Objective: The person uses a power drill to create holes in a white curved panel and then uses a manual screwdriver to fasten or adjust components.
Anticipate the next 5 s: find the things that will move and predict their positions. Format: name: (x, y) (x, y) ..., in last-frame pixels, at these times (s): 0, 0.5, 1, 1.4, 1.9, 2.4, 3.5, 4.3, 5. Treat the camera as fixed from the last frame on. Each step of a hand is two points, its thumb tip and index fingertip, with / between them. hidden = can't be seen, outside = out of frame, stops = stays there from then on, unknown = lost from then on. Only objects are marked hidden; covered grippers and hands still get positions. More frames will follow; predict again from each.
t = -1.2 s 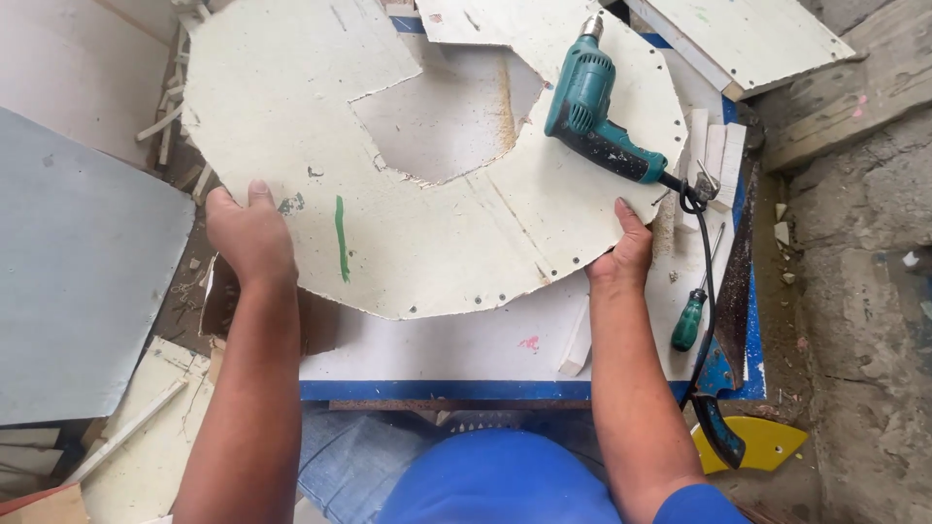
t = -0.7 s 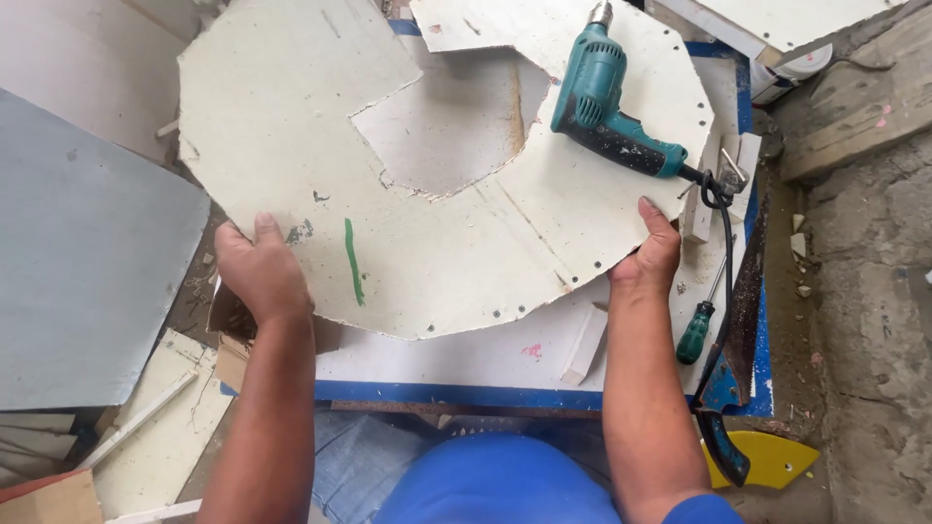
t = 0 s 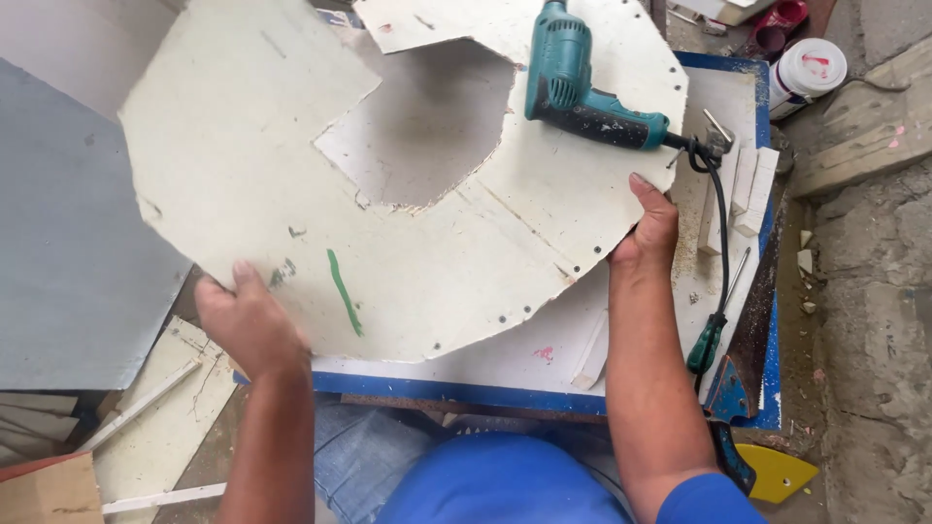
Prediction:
white curved panel: (408, 255) (470, 277) (462, 280) (452, 276) (459, 275) (480, 253) (514, 274) (507, 286) (507, 281)
short white wooden strip: (593, 357) (593, 357) (593, 357) (593, 357) (593, 357) (593, 357) hidden (618, 361) (608, 371)
left hand: (240, 270)/(234, 267) (373, 326)/(357, 348) (371, 334)/(350, 329) (418, 345)/(418, 350) (335, 298)/(342, 298) (384, 304)/(377, 316) (476, 416)/(454, 400) (266, 308)/(226, 291) (413, 347)/(418, 344)
right hand: (626, 185)/(644, 163) (670, 151)/(666, 153) (654, 307)/(660, 282) (572, 385)/(623, 311) (628, 239)/(633, 232) (666, 191)/(664, 179) (633, 328)/(636, 313) (609, 377)/(648, 330) (602, 400)/(616, 381)

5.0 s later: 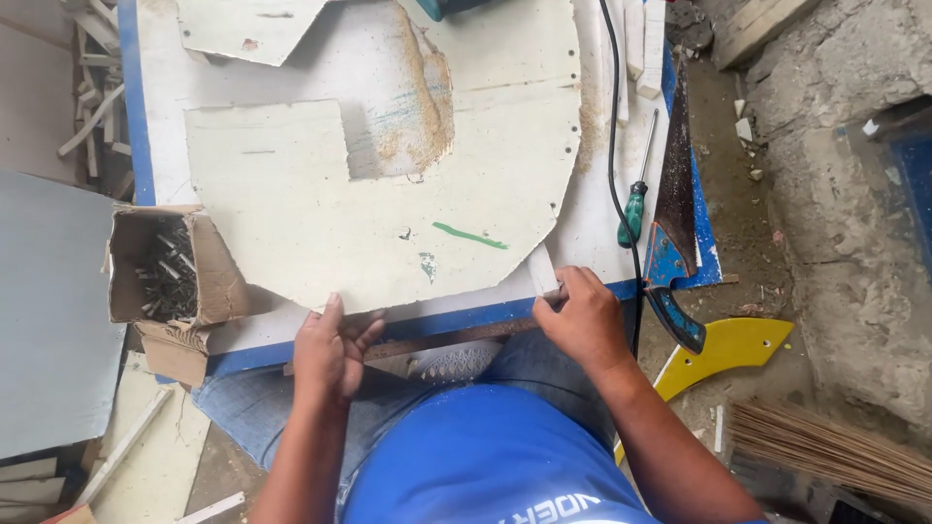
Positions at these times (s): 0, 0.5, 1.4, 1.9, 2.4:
white curved panel: (418, 208) (411, 186) (417, 201) (416, 201) (408, 169)
short white wooden strip: (542, 271) (547, 270) (522, 271) (523, 271) (533, 257)
left hand: (333, 297)/(345, 295) (317, 265)/(319, 279) (339, 279)/(336, 288) (335, 282)/(333, 287) (296, 252)/(304, 258)
right hand: (545, 301)/(554, 280) (544, 304)/(545, 279) (515, 289)/(513, 271) (508, 287)/(512, 260) (536, 244)/(526, 246)

